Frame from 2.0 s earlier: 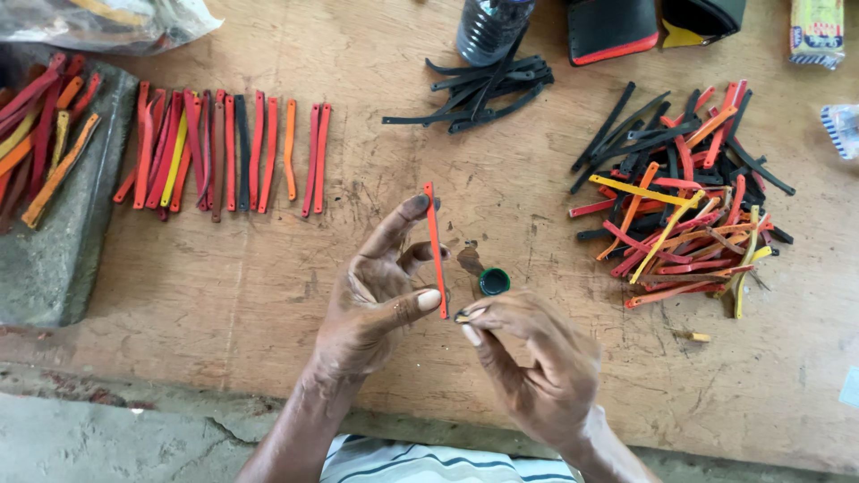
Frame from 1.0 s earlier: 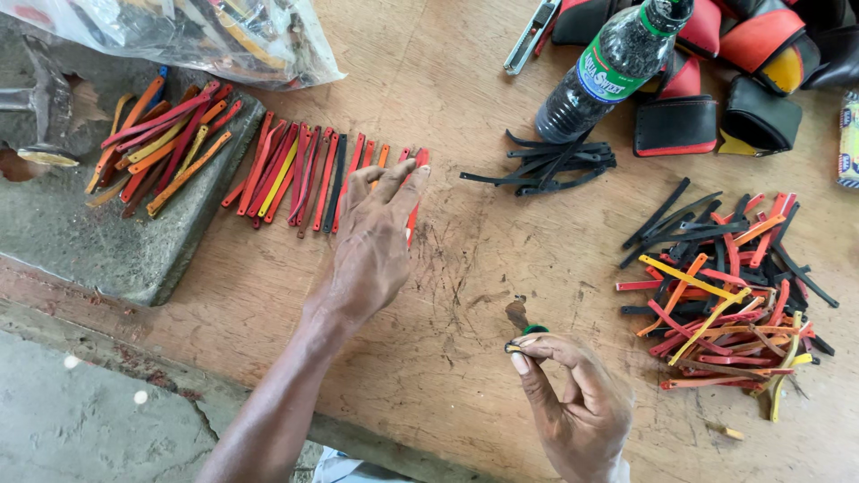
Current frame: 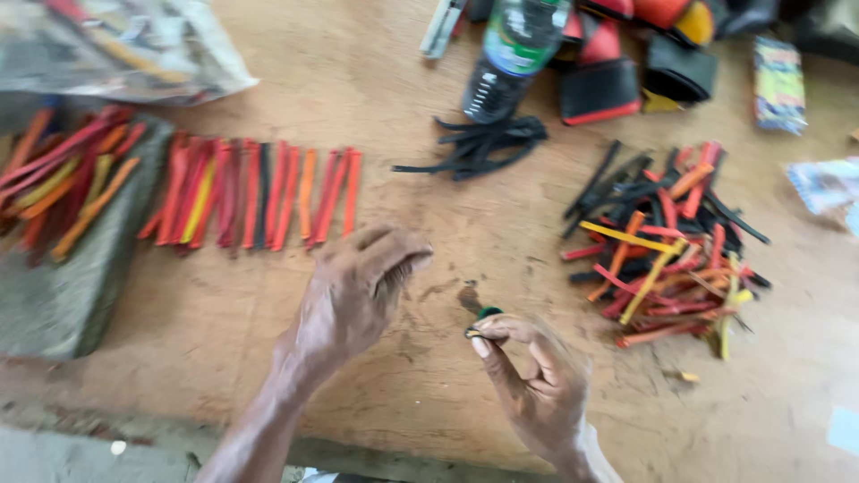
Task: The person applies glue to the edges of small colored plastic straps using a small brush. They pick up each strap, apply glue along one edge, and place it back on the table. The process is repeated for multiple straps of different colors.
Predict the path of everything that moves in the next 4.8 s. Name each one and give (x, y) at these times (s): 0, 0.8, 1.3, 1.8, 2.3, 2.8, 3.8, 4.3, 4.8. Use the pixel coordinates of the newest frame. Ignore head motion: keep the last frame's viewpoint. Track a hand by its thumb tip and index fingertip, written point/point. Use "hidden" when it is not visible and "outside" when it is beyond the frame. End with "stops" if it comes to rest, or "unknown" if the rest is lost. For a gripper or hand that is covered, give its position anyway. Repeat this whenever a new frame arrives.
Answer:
crimson strap with pale edges: hidden hidden (560, 253) (563, 249) (549, 205) (457, 249) (503, 329) (500, 327) (492, 328)
small glue applicator: (474, 333) (567, 360) (567, 360) (561, 356) (530, 335) (508, 325) (525, 323) stops
black strap: hidden hidden (561, 221) (572, 207) (564, 237) (518, 281) stops
left hand: (422, 258)/(425, 246) (577, 267)/(599, 267) (496, 272)/(535, 252) (523, 254)/(530, 249) (531, 227)/(534, 211) (453, 272)/(454, 249) (493, 341)/(500, 328) (494, 337)/(498, 324) (486, 341)/(494, 327)
right hand: (484, 343)/(489, 336) (571, 369)/(588, 361) (568, 371)/(586, 361) (564, 368)/(580, 360) (537, 345)/(542, 332) (513, 336)/(516, 313) (529, 335)/(542, 316) stops

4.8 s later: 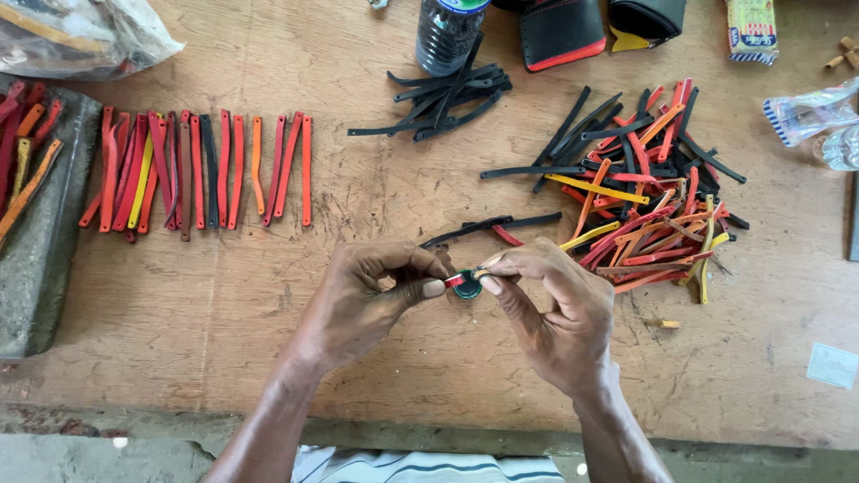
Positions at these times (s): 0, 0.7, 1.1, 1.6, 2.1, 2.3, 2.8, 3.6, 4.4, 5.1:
crimson strap with pale edges: (450, 283) (430, 323) (437, 330) (437, 327) (436, 328) (433, 324) (437, 316) (444, 325) (443, 315) (432, 301)
small glue applicator: (479, 274) (477, 262) (471, 261) (466, 261) (468, 248) (457, 258) (464, 255) (461, 246) (452, 278) (441, 286)
left hand: (443, 297)/(451, 282) (445, 287)/(450, 276) (444, 287)/(449, 273) (438, 283)/(447, 270) (440, 289)/(447, 275) (434, 282)/(442, 267) (430, 285)/(437, 263) (439, 294)/(445, 268) (432, 283)/(423, 262) (418, 285)/(418, 265)
right hand: (483, 282)/(494, 266) (482, 272)/(498, 256) (478, 273)/(492, 256) (473, 270)/(487, 256) (473, 255)/(488, 241) (461, 271)/(477, 254) (474, 268)/(486, 253) (466, 254)/(478, 243) (455, 291)/(468, 278) (445, 297)/(455, 287)

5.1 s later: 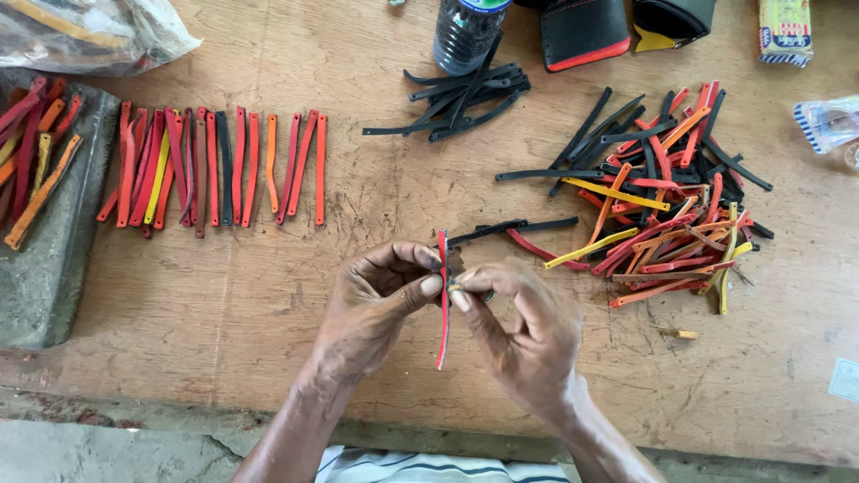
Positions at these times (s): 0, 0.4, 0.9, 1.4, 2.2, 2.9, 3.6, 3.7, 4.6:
crimson strap with pale edges: (444, 301) (452, 301) (449, 297) (437, 284) (446, 287) (435, 258) (436, 258) (437, 261) (430, 250)
small glue applicator: (455, 286) (466, 273) (462, 284) (480, 283) (470, 267) (448, 293) (456, 295) (451, 286) (452, 305)
left hand: (432, 284)/(432, 263) (440, 301)/(443, 264) (438, 302)/(439, 259) (428, 301)/(429, 257) (433, 321)/(438, 261) (429, 307)/(425, 235) (430, 316)/(427, 229) (433, 316)/(431, 228) (430, 308)/(420, 223)
right hand: (458, 297)/(469, 287) (474, 285)/(489, 271) (468, 298)/(479, 286) (491, 291)/(494, 273) (482, 280)/(492, 261) (457, 308)/(463, 290) (463, 305)/(474, 291) (459, 300)/(471, 285) (456, 313)/(466, 303)

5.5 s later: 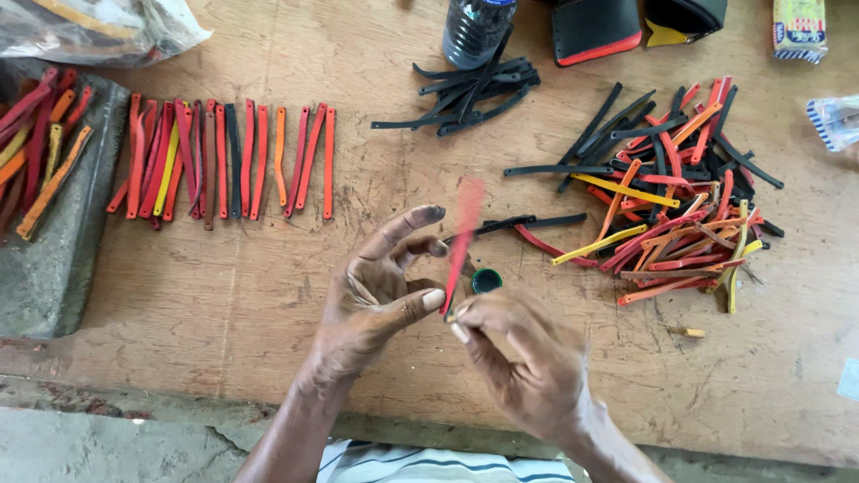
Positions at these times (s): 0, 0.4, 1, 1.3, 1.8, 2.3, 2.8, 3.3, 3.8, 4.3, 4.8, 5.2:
crimson strap with pale edges: (460, 248) (454, 275) (465, 279) (447, 254) (385, 249) (367, 258) (382, 296) (430, 289) (452, 297) (453, 296) (448, 297) (436, 325)
small glue applicator: (452, 318) (490, 254) (482, 231) (458, 291) (481, 298) (496, 297) (490, 297) (483, 287) (478, 284) (486, 283) (487, 277) (492, 267)
left hand: (442, 300)/(433, 214) (441, 324)/(441, 229) (453, 331)/(461, 242) (442, 309)/(438, 223) (382, 291)/(372, 229) (335, 269)/(343, 247) (361, 283)/(398, 261) (422, 305)/(422, 289) (447, 316)/(450, 295) (444, 314)/(445, 296) (448, 310)/(447, 294) (443, 302)/(451, 280)
right hand: (460, 328)/(471, 320) (498, 269)/(509, 252) (492, 242)/(503, 227) (463, 303)/(472, 288) (490, 309)/(497, 295) (502, 309)/(515, 292) (498, 309)/(510, 294) (494, 301)/(500, 280) (486, 295)/(497, 275) (495, 290)/(504, 274) (497, 283)/(508, 267) (500, 274)/(517, 262)

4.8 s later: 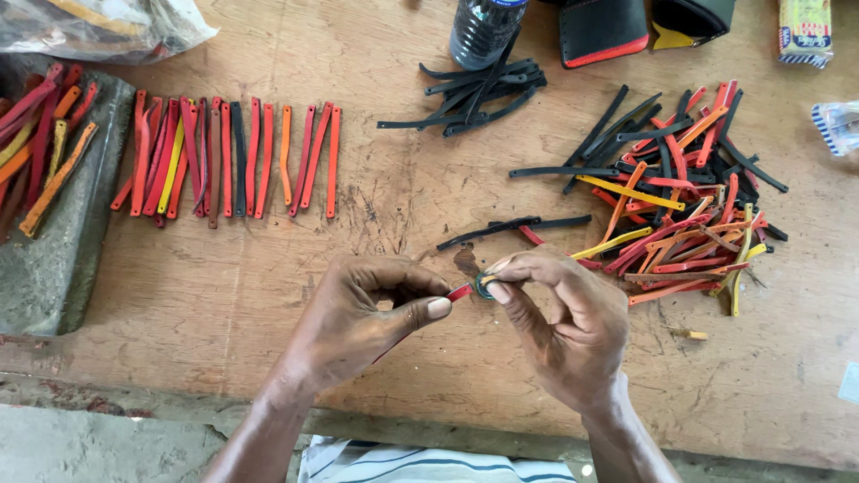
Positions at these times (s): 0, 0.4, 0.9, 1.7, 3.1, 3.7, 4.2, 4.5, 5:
crimson strap with pale edges: (447, 299) (436, 326) (441, 332) (439, 327) (434, 321) (442, 320) (441, 316) (445, 313) (445, 302)
small glue applicator: (486, 279) (492, 270) (471, 269) (462, 285) (489, 281) (473, 276) (458, 310) (462, 290) (458, 301)
left hand: (447, 311)/(447, 295) (442, 303)/(450, 281) (443, 302)/(453, 280) (440, 297)/(448, 273) (427, 315)/(434, 265) (432, 325)/(442, 262) (433, 324)/(439, 258) (436, 328)/(440, 256) (438, 327)/(439, 244)
right hand: (497, 285)/(507, 270) (499, 276)/(517, 264) (480, 280)/(496, 264) (466, 296)/(479, 283) (497, 290)/(503, 269) (480, 289)/(493, 267) (462, 322)/(474, 300) (467, 305)/(481, 288) (459, 314)/(474, 293)

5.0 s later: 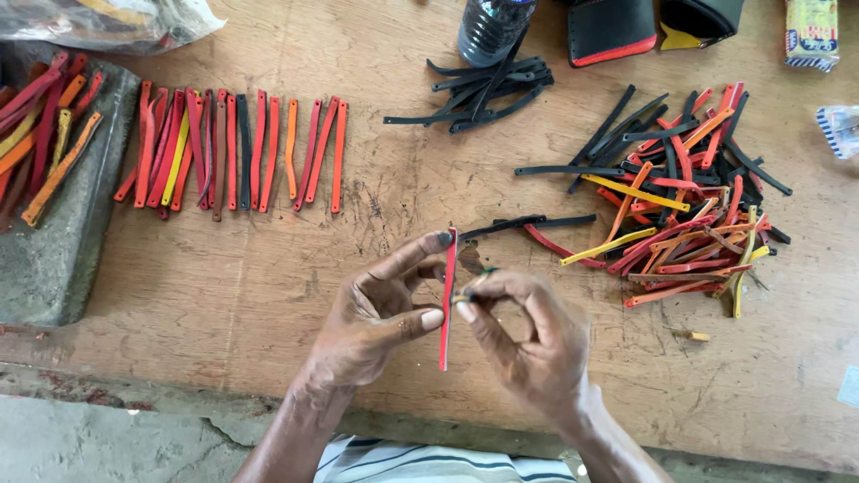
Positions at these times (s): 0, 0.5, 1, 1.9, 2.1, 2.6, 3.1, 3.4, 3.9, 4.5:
crimson strap with pale edges: (447, 299) (440, 289) (434, 276) (429, 261) (427, 259) (440, 286) (459, 315) (447, 293) (427, 237) (354, 142)
small glue applicator: (460, 298) (453, 320) (447, 343) (458, 318) (456, 335) (457, 307) (476, 220) (465, 243) (455, 293) (473, 303)
left hand: (440, 324)/(442, 241) (438, 319)/(438, 229) (431, 309)/(424, 217) (432, 297)/(412, 204) (427, 292)/(411, 204) (432, 323)/(429, 225) (448, 350)/(454, 245) (437, 327)/(434, 225) (425, 264)/(407, 189) (348, 192)/(322, 61)
right hand: (461, 311)/(477, 291) (460, 333)/(475, 310) (453, 355)/(468, 333) (464, 329)/(480, 310) (461, 345)/(477, 325) (460, 322)/(476, 297) (484, 230)/(507, 215) (470, 259)/(490, 234) (460, 307)/(483, 290) (482, 314)/(501, 293)

